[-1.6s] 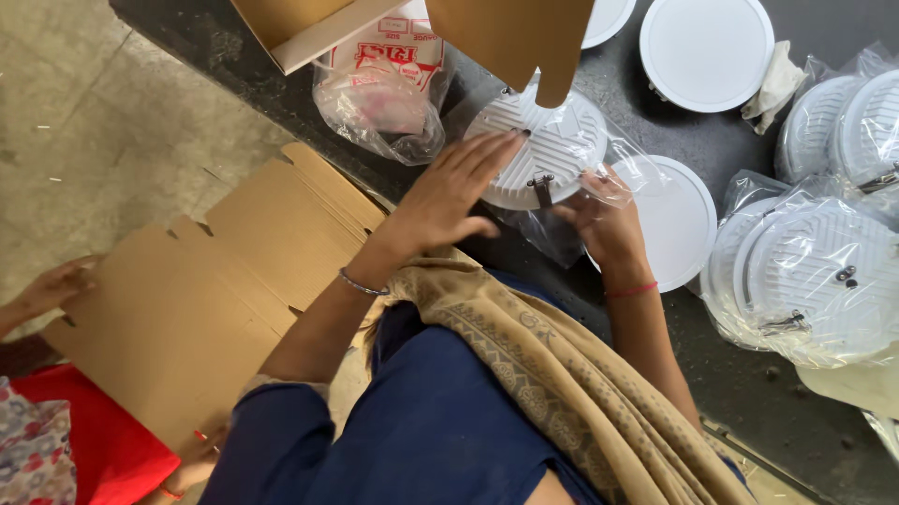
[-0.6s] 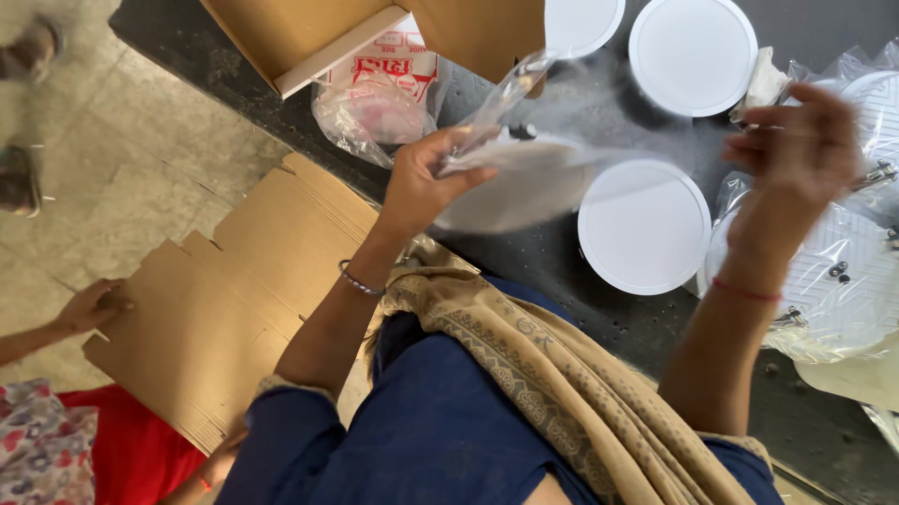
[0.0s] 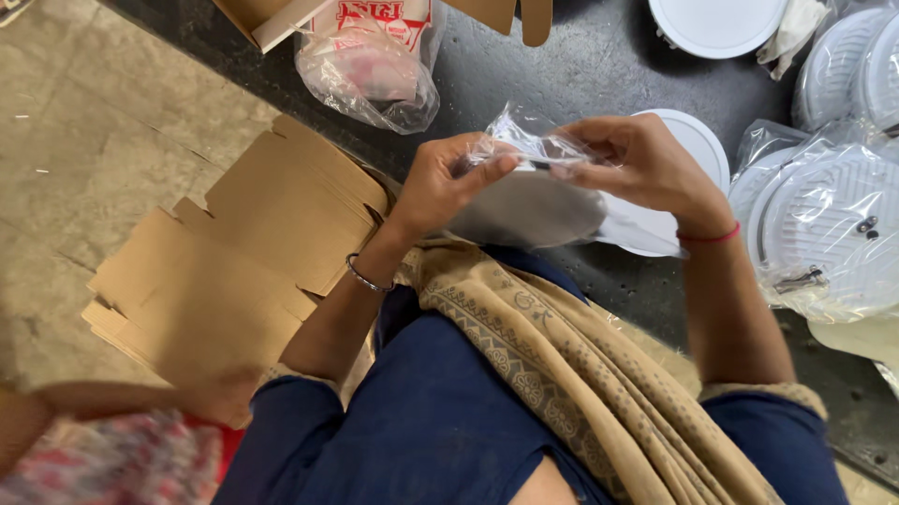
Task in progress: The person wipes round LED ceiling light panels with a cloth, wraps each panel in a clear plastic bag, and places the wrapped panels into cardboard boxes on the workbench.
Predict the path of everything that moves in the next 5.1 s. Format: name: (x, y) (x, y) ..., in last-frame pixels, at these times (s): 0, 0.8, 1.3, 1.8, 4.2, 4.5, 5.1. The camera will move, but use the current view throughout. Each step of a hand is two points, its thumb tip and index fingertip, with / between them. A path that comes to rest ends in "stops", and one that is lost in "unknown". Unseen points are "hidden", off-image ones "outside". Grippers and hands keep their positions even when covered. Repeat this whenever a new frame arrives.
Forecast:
round white LED panel in clear plastic bag: (527, 201) (535, 221) (528, 204) (528, 207) hidden hidden hidden
left hand: (508, 167)/(516, 158) (529, 184)/(534, 166) (594, 283)/(577, 187) (562, 176)/(556, 163) (541, 166)/(547, 129) (548, 174)/(552, 141) (403, 106)/(396, 83)
right hand: (561, 177)/(550, 140) (541, 208)/(533, 137) (568, 178)/(568, 130) (557, 177)/(565, 142) unknown

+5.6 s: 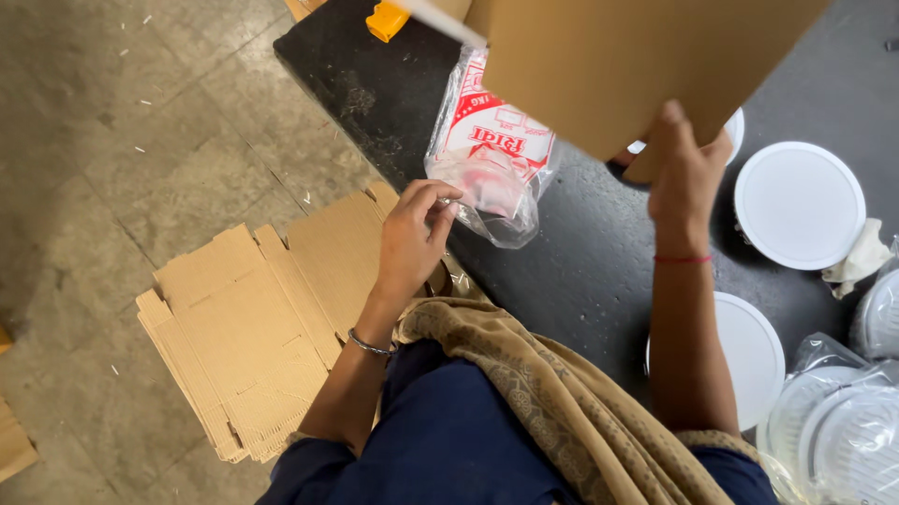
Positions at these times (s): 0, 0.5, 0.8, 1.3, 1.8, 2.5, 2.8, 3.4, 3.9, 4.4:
red-printed packet of plastic bags: (492, 151) (492, 151) (498, 149) (496, 141) (499, 138) (507, 134) (513, 133) (503, 133) (508, 142) (508, 142)
clear plastic bag: hidden hidden hidden hidden hidden hidden hidden (633, 270) (605, 297) (585, 293)
left hand: (454, 206)/(455, 194) (455, 203)/(463, 193) (470, 197)/(483, 177) (475, 204)/(473, 163) (478, 204)/(476, 158) (493, 187)/(479, 148) (482, 177)/(477, 140) (492, 177)/(476, 135) (622, 233)/(633, 215) (489, 233)/(482, 209)
right hand: (674, 102)/(663, 88) (772, 41)/(758, 36) (500, 205)/(490, 191) (490, 176)/(496, 175) (487, 187)/(493, 176) (505, 175)/(506, 171) (504, 199)/(504, 199) (770, 215)/(752, 233) (695, 195)/(692, 207) (710, 247)/(702, 246)

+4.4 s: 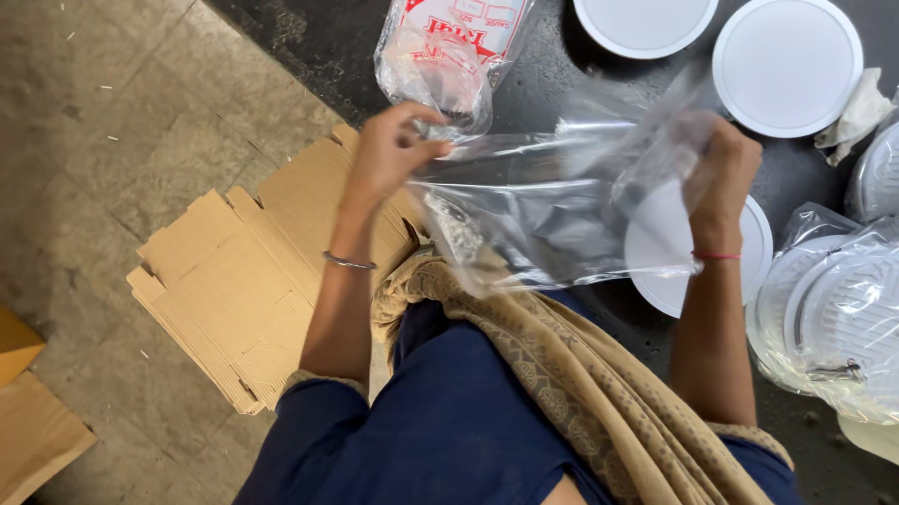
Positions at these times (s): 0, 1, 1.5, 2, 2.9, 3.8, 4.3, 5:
red-printed packet of plastic bags: (449, 42) outside outside (473, 34) stops
clear plastic bag: (562, 203) (588, 119) (492, 81) (470, 186) (527, 52) (569, 129) (580, 141) (586, 164)
clear plastic bag: hidden (419, 155) (424, 154) (443, 156) (498, 163) stops
left hand: (451, 152)/(441, 128) (426, 19)/(421, 14) (458, 29)/outside (577, 125)/(603, 84) outside (580, 46)/(579, 36) (572, 49)/(548, 79) (568, 47)/(574, 62)
right hand: (692, 133)/(683, 134) (495, 187)/(509, 136) (449, 145)/(438, 131) (524, 181)/(539, 65) (632, 109)/(643, 98) (661, 93)/(670, 83) (662, 91)/(658, 110) (681, 104)/(669, 107)

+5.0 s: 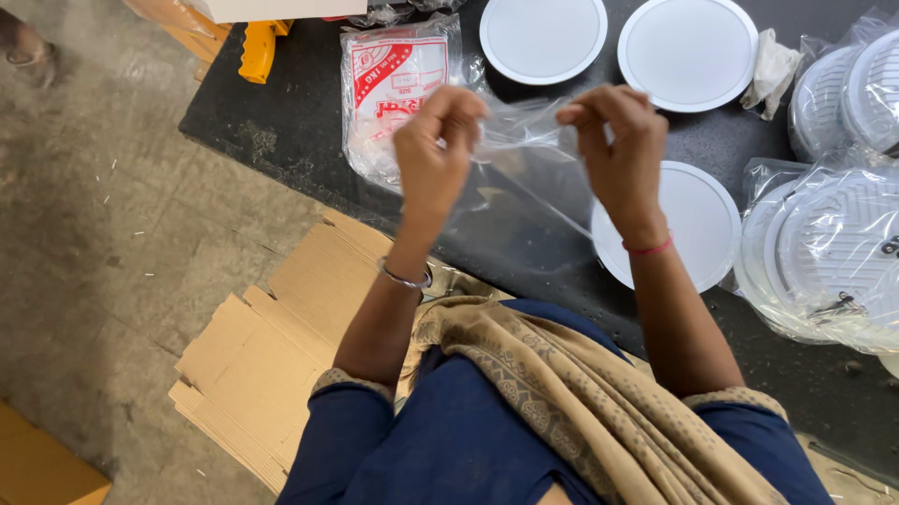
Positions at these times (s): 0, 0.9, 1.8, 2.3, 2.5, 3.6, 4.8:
round white LED panel: (674, 229) (674, 229) (674, 229) (674, 229) (674, 229) (674, 229) (670, 312)
clear plastic bag: (520, 182) (526, 195) (592, 132) (576, 160) (534, 171) (512, 178) (577, 197)
left hand: (469, 95)/(478, 104) (459, 117)/(453, 153) (576, 228)/(581, 227) (508, 189)/(483, 149) (472, 128)/(458, 116) (518, 260)/(549, 213) (579, 214)/(582, 217)
right hand: (581, 110)/(571, 116) (691, 125)/(646, 157) (577, 102)/(641, 43) (523, 143)/(613, 53) (477, 174)/(519, 88) (495, 234)/(496, 195) (781, 313)/(765, 293)

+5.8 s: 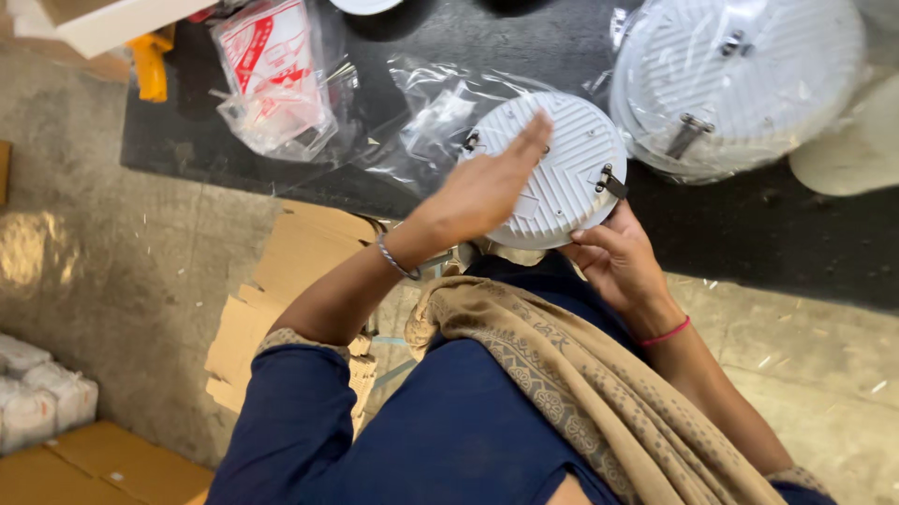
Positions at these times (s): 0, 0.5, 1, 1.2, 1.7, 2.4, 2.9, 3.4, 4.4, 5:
round white LED panel: (545, 170) (520, 154) (495, 138) (526, 149) (507, 106) (471, 142) (448, 175) (419, 175) (444, 169) (445, 173)
clear plastic bag: (442, 123) (493, 127) (492, 128) (528, 139) (511, 113) (481, 109) (451, 152) (441, 160) (456, 162) (457, 169)
left hand: (497, 185)/(542, 112) (566, 211)/(597, 148) (535, 204)/(562, 138) (441, 173)/(438, 108) (492, 192)/(510, 137) (441, 133)/(441, 95) (430, 142)/(434, 128) (428, 122)/(422, 100) (459, 139)/(448, 123) (431, 134)/(433, 124)
right hand: (579, 234)/(585, 181) (564, 199)/(553, 175) (532, 188)/(535, 146) (547, 213)/(558, 174) (538, 176)/(543, 151) (593, 97)/(584, 94) (479, 147)/(475, 125) (459, 153)/(465, 136) (473, 144)/(467, 124) (473, 137)/(478, 126)

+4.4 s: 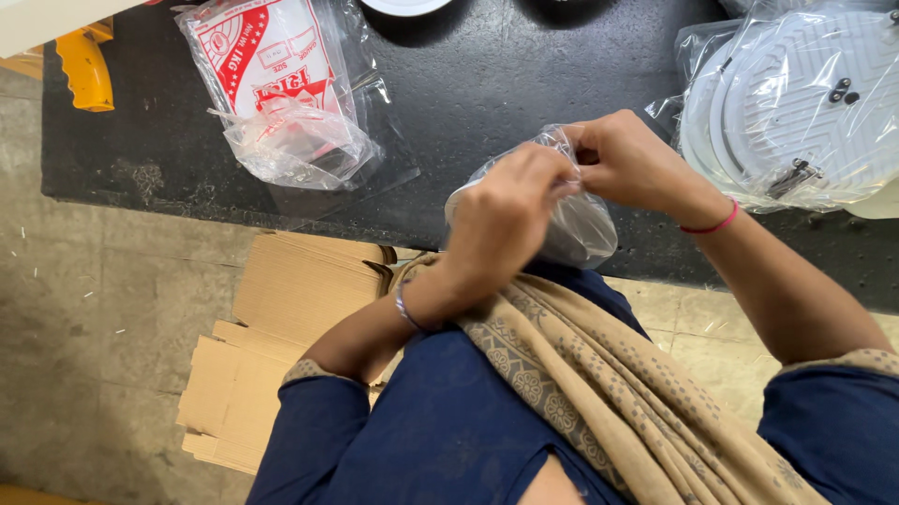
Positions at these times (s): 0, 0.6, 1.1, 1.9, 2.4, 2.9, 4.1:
clear plastic bag: (382, 147) (382, 147) (382, 147) (382, 147) (382, 147) (382, 147) (398, 100)
left hand: (573, 186)/(563, 169) (527, 175)/(537, 166) (518, 184)/(528, 163) (456, 134)/(439, 90) (427, 156)/(410, 120) (324, 148)/(308, 128) (368, 165)/(362, 140)

